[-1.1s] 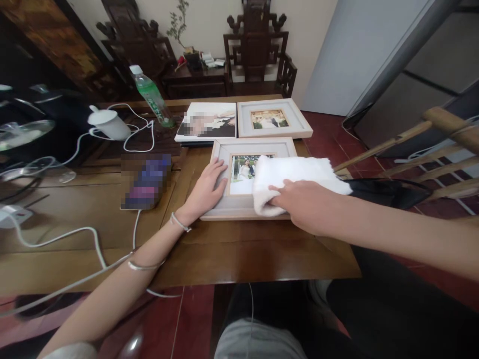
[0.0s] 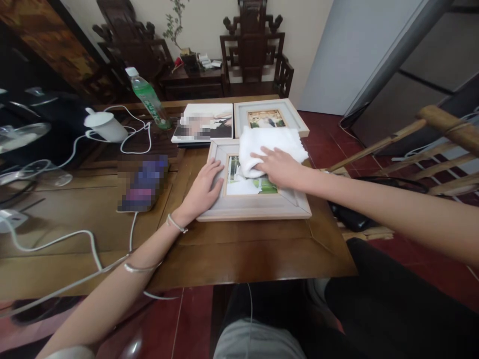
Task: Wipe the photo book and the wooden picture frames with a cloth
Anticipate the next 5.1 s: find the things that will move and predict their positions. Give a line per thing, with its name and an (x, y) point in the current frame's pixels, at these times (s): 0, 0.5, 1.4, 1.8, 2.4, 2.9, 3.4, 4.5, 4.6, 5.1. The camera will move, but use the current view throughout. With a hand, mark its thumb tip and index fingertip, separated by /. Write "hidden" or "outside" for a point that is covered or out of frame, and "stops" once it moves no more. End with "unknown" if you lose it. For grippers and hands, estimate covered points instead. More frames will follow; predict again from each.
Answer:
folded white cloth: (272, 150) (266, 185) (270, 160) (266, 166) (268, 160) (261, 163) (251, 184) (257, 137) (273, 136) (298, 191)
left hand: (222, 179)/(226, 167) (221, 178)/(227, 167) (222, 179)/(226, 167) (222, 179)/(227, 167) (222, 178)/(226, 168) (222, 173)/(225, 164) (212, 167)/(217, 154) (225, 178)/(229, 169) stops
right hand: (270, 172)/(251, 170) (264, 212)/(248, 214) (269, 182)/(247, 182) (270, 187)/(245, 189) (271, 184)/(246, 182) (263, 185)/(237, 182) (262, 205)/(233, 215) (260, 157)/(238, 158) (274, 155)/(254, 156) (293, 225)/(267, 217)

